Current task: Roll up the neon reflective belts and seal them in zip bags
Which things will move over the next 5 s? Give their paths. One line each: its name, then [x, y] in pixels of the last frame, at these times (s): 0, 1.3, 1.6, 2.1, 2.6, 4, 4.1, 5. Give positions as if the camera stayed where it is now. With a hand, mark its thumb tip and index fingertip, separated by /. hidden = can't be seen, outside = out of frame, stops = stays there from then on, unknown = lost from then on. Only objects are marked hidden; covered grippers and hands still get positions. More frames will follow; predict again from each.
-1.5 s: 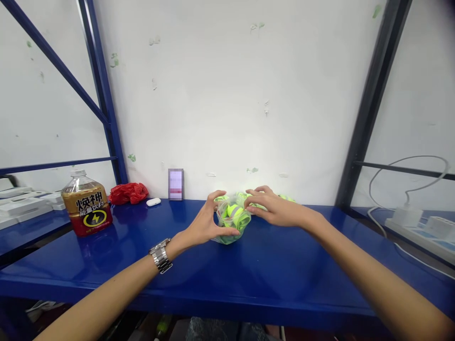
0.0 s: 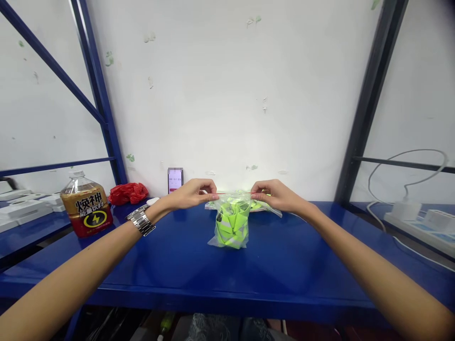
left hand: [220, 197]/[216, 198] [220, 199]/[218, 202] [220, 200]/[217, 203] [219, 203]/[217, 206] [226, 205]/[222, 209] [231, 209]/[226, 212] [231, 209]/[226, 213] [237, 209]/[233, 212]
right hand: [252, 196]/[253, 201] [255, 197]/[256, 202] [256, 197]/[257, 202] [256, 202]/[258, 205] [255, 203]/[258, 208] [260, 209]/[253, 214] [260, 208]/[252, 213] [252, 208]/[252, 213]

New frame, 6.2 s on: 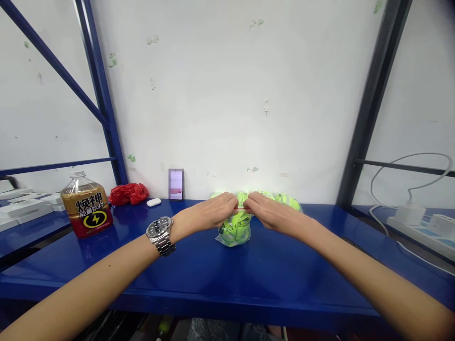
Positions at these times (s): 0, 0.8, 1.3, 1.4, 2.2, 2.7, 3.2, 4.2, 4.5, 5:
left hand: [237, 212]/[234, 214] [235, 212]/[233, 214] [237, 211]/[233, 214] [237, 211]/[233, 214] [236, 211]/[233, 214] [235, 210]/[232, 215] [231, 211]/[232, 215] [243, 213]/[238, 217] [241, 216]/[238, 219] [238, 216]/[224, 215]
right hand: [257, 209]/[252, 216] [256, 210]/[251, 217] [258, 210]/[252, 217] [257, 210]/[252, 217] [255, 210]/[251, 217] [253, 209]/[251, 217] [256, 210]/[251, 218] [247, 211]/[249, 216] [252, 215]/[250, 219] [259, 213]/[252, 215]

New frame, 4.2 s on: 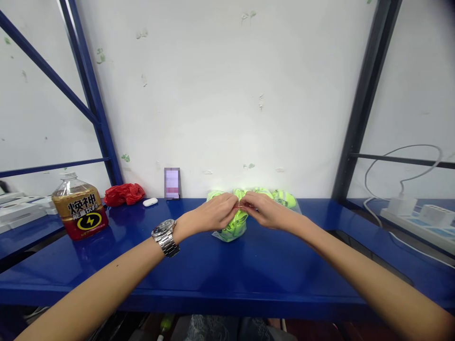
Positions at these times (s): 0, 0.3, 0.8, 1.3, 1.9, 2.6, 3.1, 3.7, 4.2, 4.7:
zip bag with rolled neon belt: [232, 224] [232, 226] [231, 224] [234, 223] [236, 224] [236, 246] [188, 221] [191, 199] stops
left hand: [238, 210]/[234, 214] [237, 213]/[234, 216] [234, 213]/[220, 213] [230, 225]/[216, 220] [232, 225]/[234, 226] [247, 241]/[244, 226] [195, 216]/[196, 209] [212, 199]/[213, 192] unknown
right hand: [243, 208]/[245, 213] [249, 212]/[246, 216] [255, 210]/[248, 212] [258, 216]/[251, 222] [256, 224]/[249, 229] [243, 235]/[240, 230] [251, 236]/[249, 234] [250, 239]/[248, 238] [197, 250]/[185, 222] [199, 247]/[190, 220]

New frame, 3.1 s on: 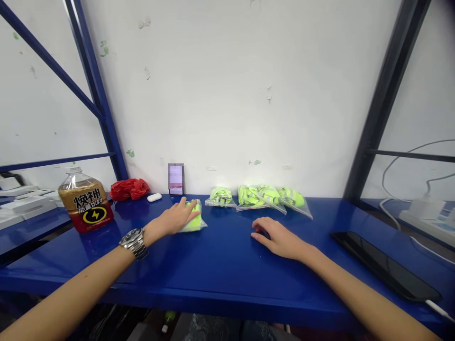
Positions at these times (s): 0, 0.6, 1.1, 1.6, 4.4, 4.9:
zip bag with rolled neon belt: [190, 219] [194, 196] stops
clear zip bag: [220, 197] [220, 197] [220, 197] [220, 197] [228, 214] [232, 219]
neon reflective belt with black buckle: [221, 196] [221, 196] [221, 196] [221, 196] [225, 214] [230, 218]
left hand: [198, 213]/[199, 206] [216, 196]/[217, 189] unknown
right hand: [256, 236]/[253, 233] [254, 239]/[252, 237] [198, 249]/[186, 220] [200, 246]/[192, 217] [243, 207]/[242, 215] unknown

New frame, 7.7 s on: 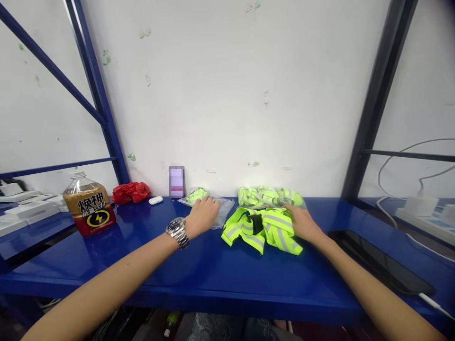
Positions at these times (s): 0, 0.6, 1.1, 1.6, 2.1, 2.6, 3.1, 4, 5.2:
clear zip bag: [218, 212] [225, 198] [219, 196] [219, 196] [219, 196] [219, 196] [219, 196] [219, 196] hidden
neon reflective belt with black buckle: [261, 229] [261, 230] [257, 233] [256, 202] [242, 207] [247, 216] [242, 216] [231, 205] [227, 200]
left hand: [221, 207]/[219, 209] [235, 197]/[234, 201] [248, 228]/[253, 216] [230, 206]/[231, 207] [227, 203]/[225, 203] [243, 232]/[244, 232] unknown
right hand: [281, 218]/[279, 212] [281, 217]/[276, 211] [273, 224]/[271, 211] [286, 159]/[285, 164] [250, 222]/[254, 209] [269, 205]/[265, 200] [262, 194]/[260, 189] [233, 210]/[228, 204] [238, 191]/[241, 178]

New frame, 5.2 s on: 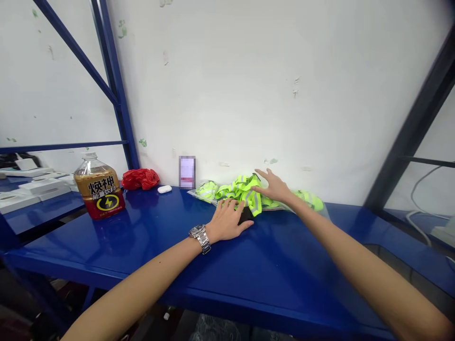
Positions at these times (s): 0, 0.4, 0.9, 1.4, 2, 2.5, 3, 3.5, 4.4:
neon reflective belt with black buckle: [240, 196] [245, 200] [249, 203] stops
left hand: [251, 225]/[246, 206] [244, 234]/[242, 208] [248, 238]/[250, 216] [249, 239]/[251, 218] [250, 237]/[256, 219] [250, 236]/[257, 218] [246, 232]/[254, 215] [244, 230]/[243, 207] [248, 237]/[253, 212]
right hand: [253, 188]/[256, 175] [252, 233]/[245, 218] [255, 235]/[250, 224] [257, 235]/[251, 227] [255, 235]/[249, 223] [257, 234]/[252, 228] [260, 232]/[250, 213] [268, 227]/[260, 207] [264, 231]/[252, 206]

